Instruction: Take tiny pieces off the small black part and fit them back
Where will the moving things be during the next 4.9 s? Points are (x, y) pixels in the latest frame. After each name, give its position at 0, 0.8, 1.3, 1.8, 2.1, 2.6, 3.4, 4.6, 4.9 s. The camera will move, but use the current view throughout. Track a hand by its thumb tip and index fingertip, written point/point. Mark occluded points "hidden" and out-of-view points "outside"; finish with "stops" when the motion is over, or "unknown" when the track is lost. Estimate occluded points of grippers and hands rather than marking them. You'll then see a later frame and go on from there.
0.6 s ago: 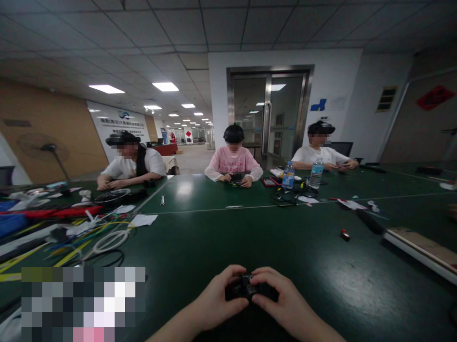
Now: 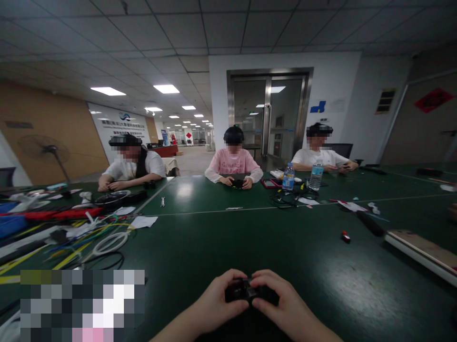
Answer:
tiny gray metallic piece: (250, 292) (250, 292) (250, 293) (250, 293) (251, 295) (249, 293) (251, 294) (275, 259) (275, 260)
right hand: (256, 302)/(249, 288) (257, 303)/(248, 289) (257, 303)/(248, 290) (256, 306)/(248, 292) (257, 307)/(249, 293) (257, 305)/(248, 291) (256, 305)/(249, 294) (278, 262)/(274, 254) (277, 262)/(273, 252)

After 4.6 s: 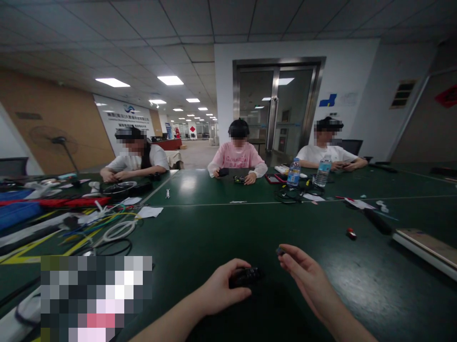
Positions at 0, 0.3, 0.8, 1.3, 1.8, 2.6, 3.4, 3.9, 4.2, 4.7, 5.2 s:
tiny gray metallic piece: (279, 252) (280, 253) (270, 261) (253, 273) (253, 280) (254, 279) (256, 278) (255, 279) (256, 279) stops
left hand: (249, 296)/(252, 270) (249, 298)/(252, 271) (249, 299)/(253, 272) (249, 298)/(251, 273) (250, 299)/(252, 274) (246, 291)/(254, 269) (246, 292)/(246, 262) (247, 293)/(251, 268) (248, 294)/(249, 261) (248, 293)/(249, 265) (248, 296)/(250, 265)
right hand: (283, 255)/(278, 247) (282, 255)/(278, 245) (271, 266)/(267, 255) (258, 288)/(250, 279) (257, 291)/(250, 281) (260, 287)/(254, 278) (261, 288)/(256, 267) (260, 287)/(254, 276) (261, 288)/(255, 273) (260, 289)/(254, 277) (260, 290)/(254, 279)

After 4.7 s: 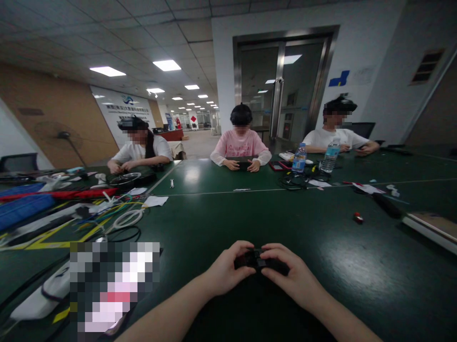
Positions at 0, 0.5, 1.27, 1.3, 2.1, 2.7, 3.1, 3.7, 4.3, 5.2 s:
tiny gray metallic piece: (261, 262) (261, 264) (262, 265) (262, 265) (266, 258) (282, 241) (287, 238) (283, 239) (274, 251) (259, 257)
right hand: (266, 270)/(260, 260) (265, 271)/(260, 261) (265, 273)/(258, 263) (265, 272)/(258, 263) (269, 264)/(264, 254) (281, 246)/(279, 235) (286, 242)/(284, 230) (284, 243)/(281, 233) (273, 255)/(269, 244) (264, 271)/(256, 260)

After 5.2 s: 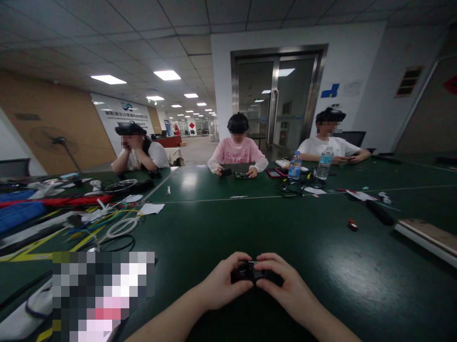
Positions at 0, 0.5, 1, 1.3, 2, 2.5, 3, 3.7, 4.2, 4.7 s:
left hand: (251, 287)/(253, 262) (251, 286)/(253, 262) (249, 285)/(252, 256) (248, 284)/(253, 260) (246, 282)/(257, 276) (247, 282)/(254, 279) (247, 283)/(254, 278) (248, 284)/(255, 280) (248, 288)/(252, 259) (248, 286)/(252, 263)
right hand: (260, 280)/(253, 270) (261, 281)/(254, 265) (263, 281)/(255, 265) (265, 282)/(257, 265) (266, 281)/(259, 269) (265, 282)/(262, 279) (265, 282)/(257, 265) (265, 283)/(257, 267) (263, 284)/(256, 273) (264, 284)/(257, 273)

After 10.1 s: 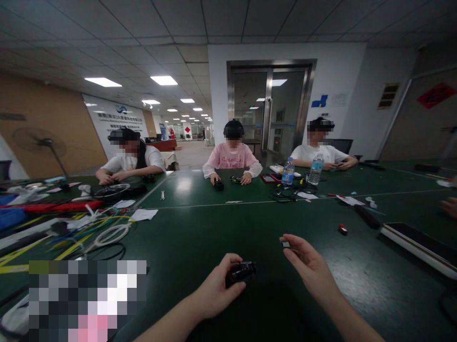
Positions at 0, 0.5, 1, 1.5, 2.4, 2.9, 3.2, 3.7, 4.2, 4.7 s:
tiny gray metallic piece: (286, 244) (285, 245) (282, 246) (273, 255) (249, 271) (249, 274) (248, 272) (250, 271) stops
right hand: (284, 248)/(282, 237) (282, 251)/(281, 238) (280, 252)/(278, 241) (272, 262)/(269, 249) (255, 286)/(248, 276) (257, 282)/(250, 269) (257, 282)/(248, 276) (258, 275)/(251, 271) (258, 273)/(250, 272) (259, 275)/(251, 267)

